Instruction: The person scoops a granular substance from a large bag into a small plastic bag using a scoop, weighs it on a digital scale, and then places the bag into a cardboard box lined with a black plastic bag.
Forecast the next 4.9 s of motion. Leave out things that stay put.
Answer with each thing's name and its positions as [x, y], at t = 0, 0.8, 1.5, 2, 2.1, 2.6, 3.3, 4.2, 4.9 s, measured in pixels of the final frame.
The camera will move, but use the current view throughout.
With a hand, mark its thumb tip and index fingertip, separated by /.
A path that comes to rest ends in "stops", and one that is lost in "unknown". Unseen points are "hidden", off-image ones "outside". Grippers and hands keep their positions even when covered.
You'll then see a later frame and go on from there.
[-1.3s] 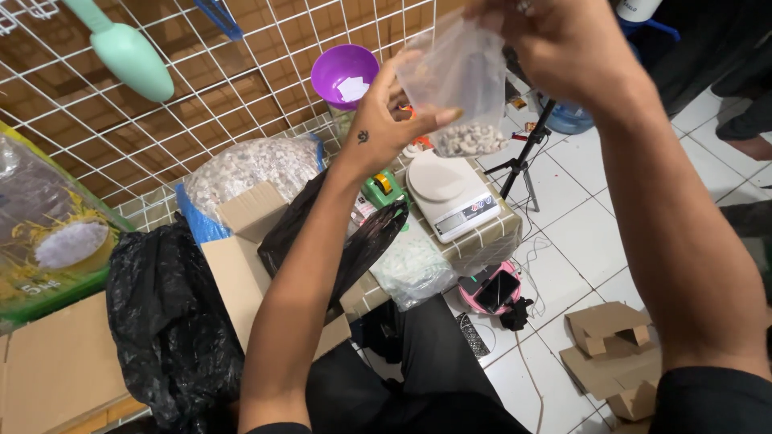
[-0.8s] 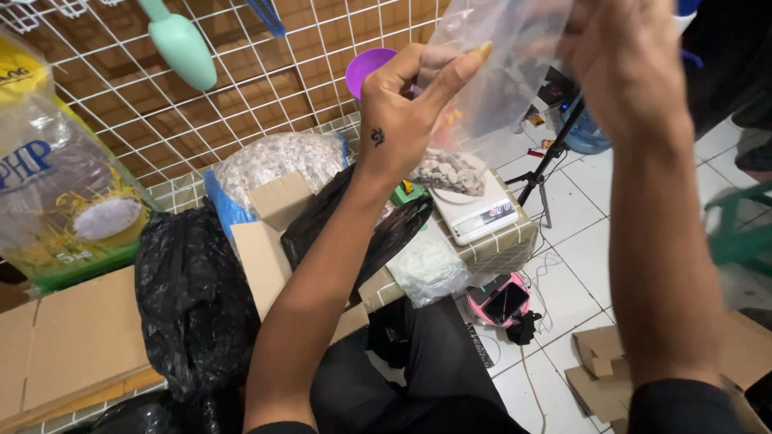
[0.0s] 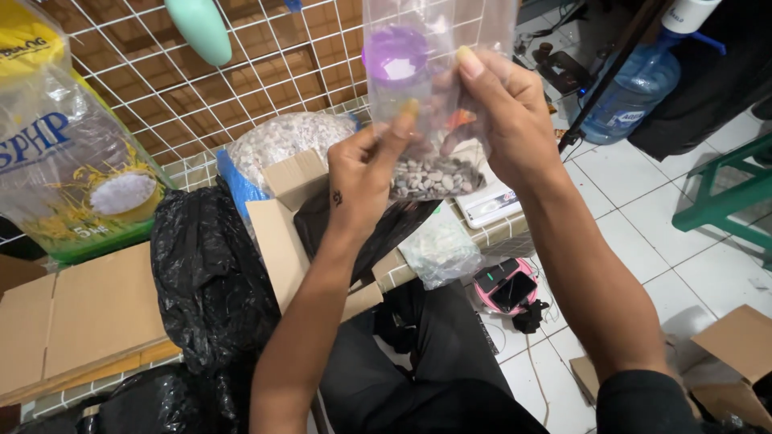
small clear plastic bag of pebbles: [432, 115] [435, 108] [436, 171] [427, 147] [428, 145] [424, 173] [425, 179] [414, 165] [384, 218]
small black plastic bag: [376, 234] [376, 234] [376, 234] [376, 234] [376, 234] [376, 234] [376, 234] [376, 227] [336, 202]
left hand: [410, 124]/[425, 132] [416, 109]/[417, 127] [405, 91]/[352, 59] [386, 118]/[363, 79] [411, 153]/[398, 111] [376, 155]/[422, 143] [418, 193]/[406, 114] [373, 203]/[371, 193] [341, 223]/[341, 177]
right hand: [463, 65]/[439, 90] [466, 59]/[503, 33] [456, 166]/[428, 151] [451, 152]/[439, 133] [447, 152]/[436, 128] [432, 181]/[428, 163] [453, 152]/[422, 144] [426, 152]/[414, 141] [387, 198]/[377, 190]

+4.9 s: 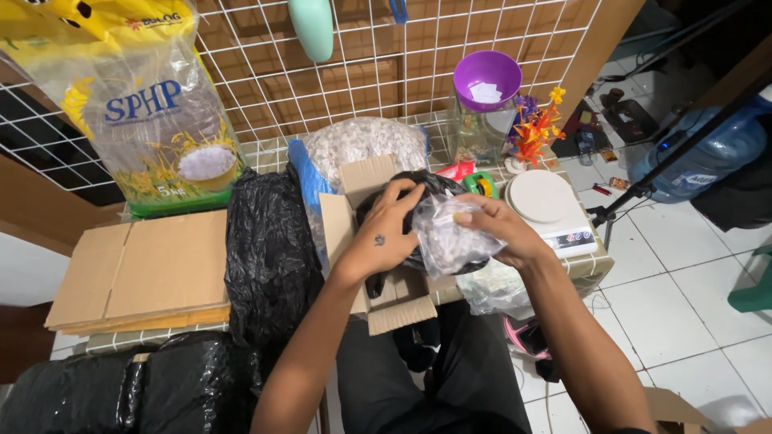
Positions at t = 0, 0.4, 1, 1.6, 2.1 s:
small clear plastic bag of pebbles: [452, 235] [445, 221] [423, 243] [438, 216] hidden
small black plastic bag: [420, 211] [408, 204] [406, 219] [434, 188] [419, 204]
left hand: [417, 232]/[423, 188] [412, 255]/[430, 191] [394, 247]/[415, 188] [414, 242]/[421, 186] [434, 262]/[461, 199]
right hand: [460, 217]/[449, 206] [448, 203]/[436, 192] [423, 219]/[410, 210] [440, 197]/[433, 193] [439, 215]/[433, 213]

